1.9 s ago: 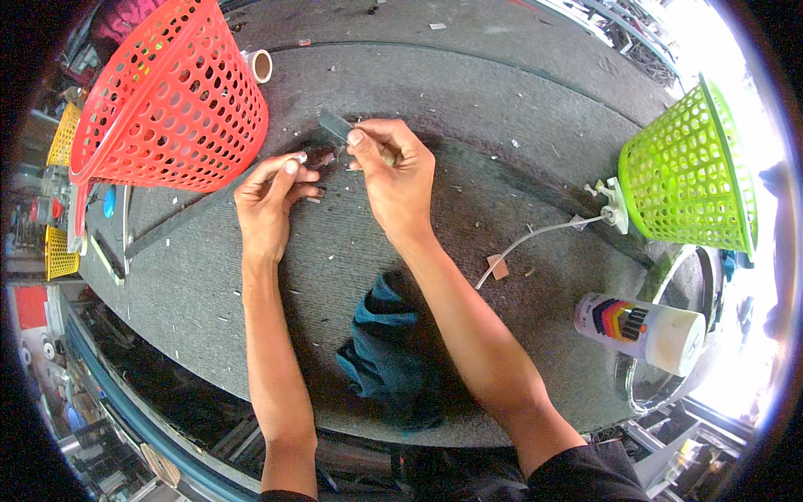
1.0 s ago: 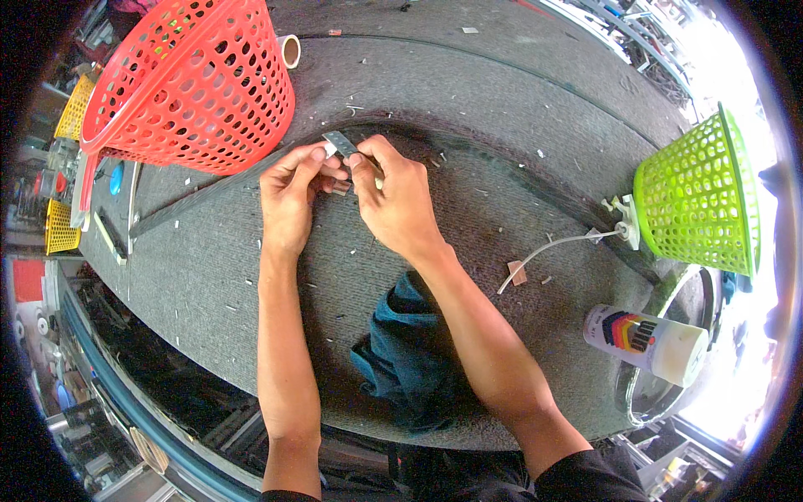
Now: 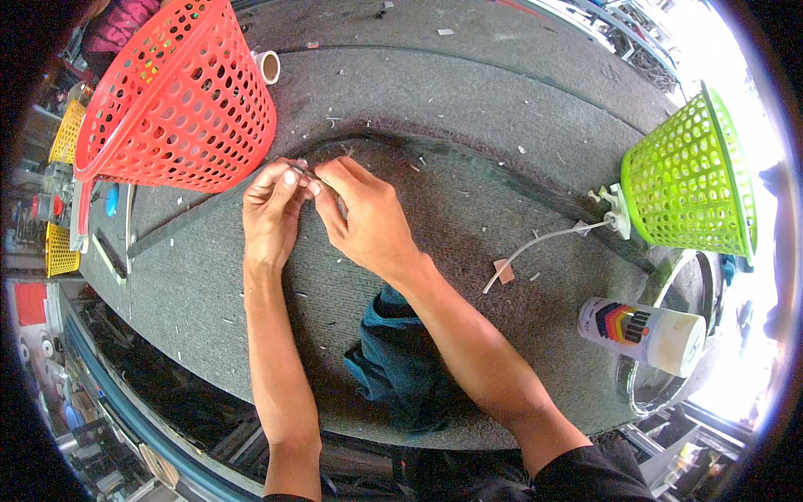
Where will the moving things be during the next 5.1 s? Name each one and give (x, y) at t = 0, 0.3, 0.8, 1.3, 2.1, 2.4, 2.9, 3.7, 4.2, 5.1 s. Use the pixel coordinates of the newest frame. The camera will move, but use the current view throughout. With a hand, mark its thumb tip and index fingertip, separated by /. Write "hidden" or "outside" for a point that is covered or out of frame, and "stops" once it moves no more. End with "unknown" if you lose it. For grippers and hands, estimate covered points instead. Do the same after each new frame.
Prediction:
utility blade with white taped handle: (319, 183) (327, 179) (332, 179) (338, 163) (362, 160) (367, 168) (374, 159) (366, 156) (357, 139) (342, 178)
small clear plastic piece: (302, 173) (306, 164) (309, 163) hidden hidden hidden (347, 184) (337, 179) (318, 157) (307, 155)
left hand: (288, 171)/(297, 166) (297, 168)/(303, 168) (302, 168)/(306, 168) (311, 176)/(312, 171) (334, 175)/(336, 177) (345, 189)/(344, 188) (342, 178)/(341, 163) (323, 168)/(318, 152) (306, 164)/(298, 147) (296, 171)/(304, 157)
right hand: (319, 188)/(325, 185) (321, 184)/(330, 186) (323, 182)/(327, 184) (350, 158)/(346, 157) (363, 141)/(361, 162) (369, 134)/(360, 157) (376, 128)/(366, 150) (368, 131)/(366, 147) (353, 144)/(368, 142) (339, 179)/(344, 169)

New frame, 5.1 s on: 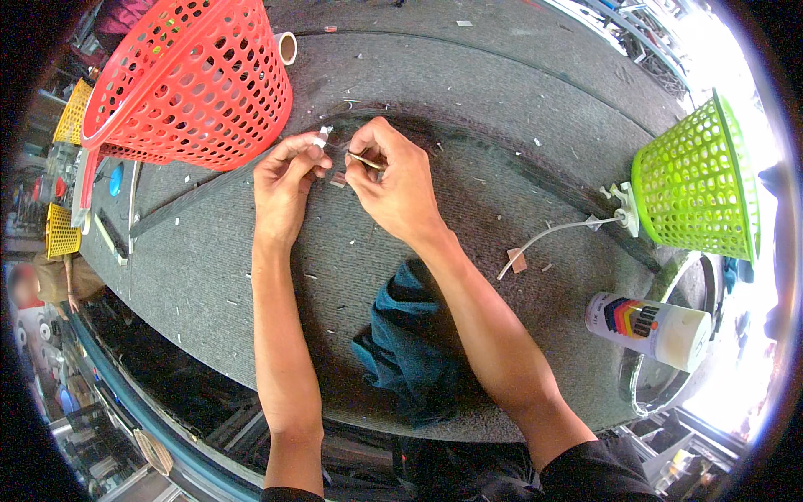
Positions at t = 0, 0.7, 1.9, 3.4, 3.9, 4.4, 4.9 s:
small clear plastic piece: (322, 136) (319, 144) (336, 140) hidden (329, 146) (332, 149) hidden
left hand: (311, 151)/(319, 137) (310, 153)/(314, 143) (331, 144)/(338, 147) (337, 144)/(344, 145) (323, 151)/(328, 148) (330, 154)/(331, 150) (340, 155)/(343, 156)
right hand: (355, 160)/(361, 150) (344, 169)/(355, 157) (352, 161)/(364, 163) (354, 164)/(366, 164) (345, 169)/(356, 170) (354, 172)/(363, 171) (365, 165)/(369, 165)

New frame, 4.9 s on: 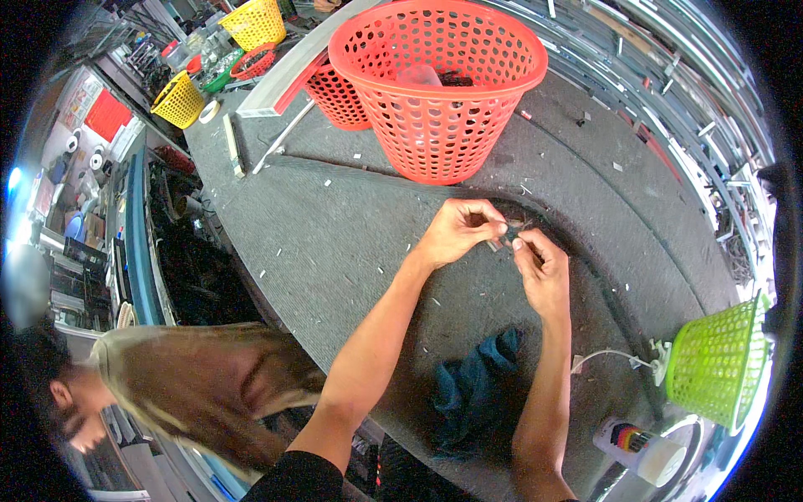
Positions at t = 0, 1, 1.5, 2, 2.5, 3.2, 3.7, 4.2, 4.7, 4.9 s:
small clear plastic piece: hidden hidden (505, 228) (502, 223) (491, 227) (477, 210) (479, 212) (487, 211) (472, 200) (475, 204)
left hand: (504, 226)/(504, 228) (494, 228)/(496, 230) (500, 226)/(503, 216) (500, 220)/(495, 209) (490, 217)/(478, 210) (470, 201)/(472, 190) (471, 205)/(475, 191) (478, 209)/(474, 199) (466, 196)/(461, 187) (468, 200)/(468, 185)
right hand: (516, 244)/(517, 245) (512, 248)/(514, 253) (513, 244)/(515, 250) (511, 240)/(511, 245) (510, 244)/(512, 246) (502, 237)/(505, 238) stops

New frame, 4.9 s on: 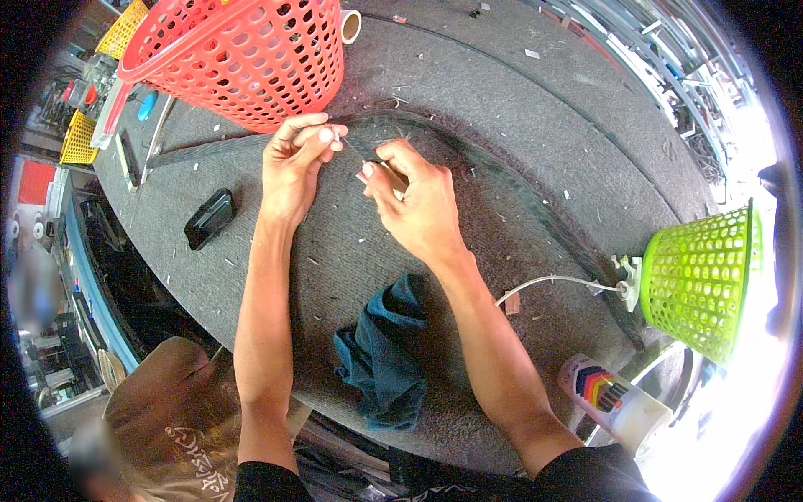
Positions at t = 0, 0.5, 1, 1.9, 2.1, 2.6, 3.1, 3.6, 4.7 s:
utility blade with white taped handle: (371, 166) (377, 160) (379, 159) (364, 182) (379, 173) (389, 154) (383, 159) (401, 152) (419, 144)
small clear plastic piece: (336, 136) (343, 140) (346, 142) hidden hidden (356, 155) (359, 161) (366, 161) (379, 145)
left hand: (325, 133)/(324, 116) (332, 140)/(337, 126) (339, 148)/(341, 130) (316, 133)/(294, 136) (317, 136)/(300, 132) (343, 148)/(341, 131) (350, 149)/(351, 128) (355, 156)/(352, 128) (338, 148)/(326, 130)
right hand: (367, 169)/(378, 167) (368, 166)/(379, 165) (369, 164)/(381, 163) (369, 192)/(380, 191) (374, 181)/(384, 179) (362, 168)/(380, 154) (364, 164)/(377, 156) (372, 161)/(387, 159) (387, 152)/(391, 154)

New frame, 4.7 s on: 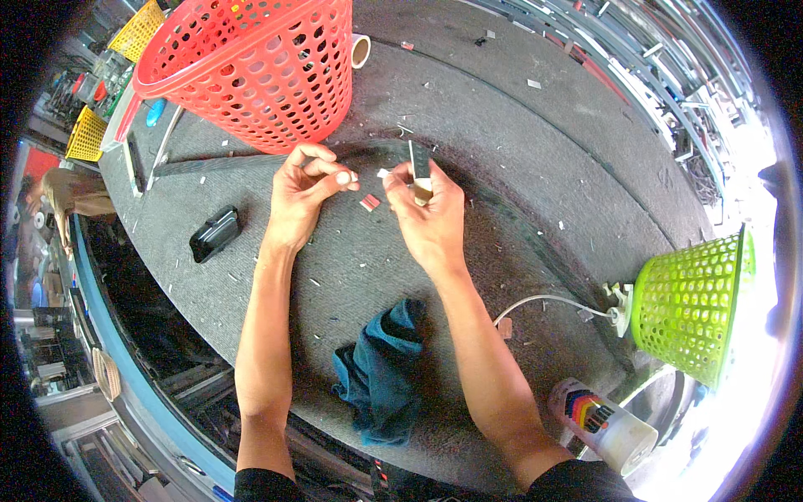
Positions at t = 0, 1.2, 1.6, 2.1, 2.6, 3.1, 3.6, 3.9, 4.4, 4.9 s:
utility blade with white taped handle: (422, 174) (402, 178) (401, 184) (403, 182) (406, 181) (410, 176) stops
small clear plastic piece: (383, 173) (366, 190) (367, 191) (368, 189) (368, 186) (376, 184) (390, 178) (383, 178) stops
left hand: (343, 174)/(333, 156) (354, 179)/(352, 154) (360, 187)/(359, 157) (358, 182)/(362, 149) (360, 183)/(364, 148) (370, 186)/(364, 147) (379, 186)/(377, 158) (373, 183)/(368, 154) (370, 184)/(361, 151) (370, 182)/(362, 147)
right hand: (390, 181)/(394, 183) (371, 193)/(384, 189) (367, 196)/(383, 192) (367, 196)/(386, 190) (369, 193)/(390, 187) (381, 189)/(396, 182) stops

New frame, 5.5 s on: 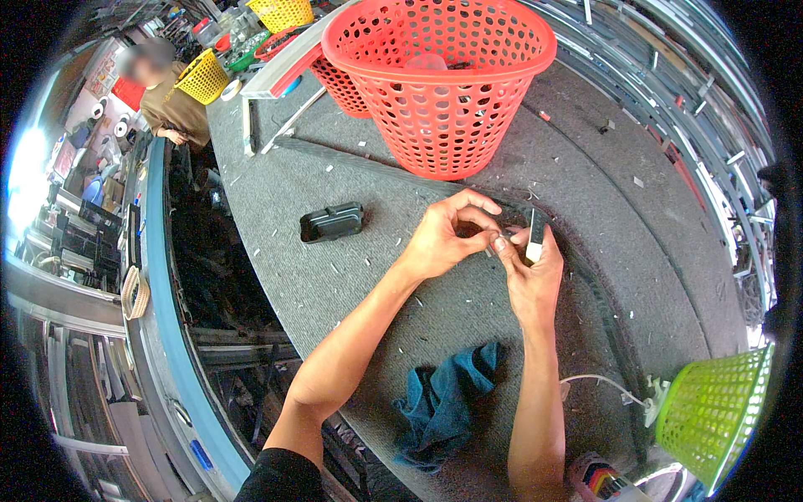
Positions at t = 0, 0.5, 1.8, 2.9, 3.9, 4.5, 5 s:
small clear plastic piece: (501, 235) (494, 230) (508, 233) hidden (517, 231) (503, 231) (497, 235)
left hand: (493, 238)/(495, 211) (488, 228)/(473, 210) (496, 236)/(479, 224) (507, 261)/(518, 231) (500, 246)/(499, 228) (494, 229)/(476, 219) (493, 226)/(472, 214)
right hand: (502, 236)/(510, 240) (494, 242)/(506, 236) (511, 236)/(519, 236) (529, 238)/(529, 234) (516, 238)/(516, 237) (512, 233)/(516, 232) (501, 232)/(504, 232)

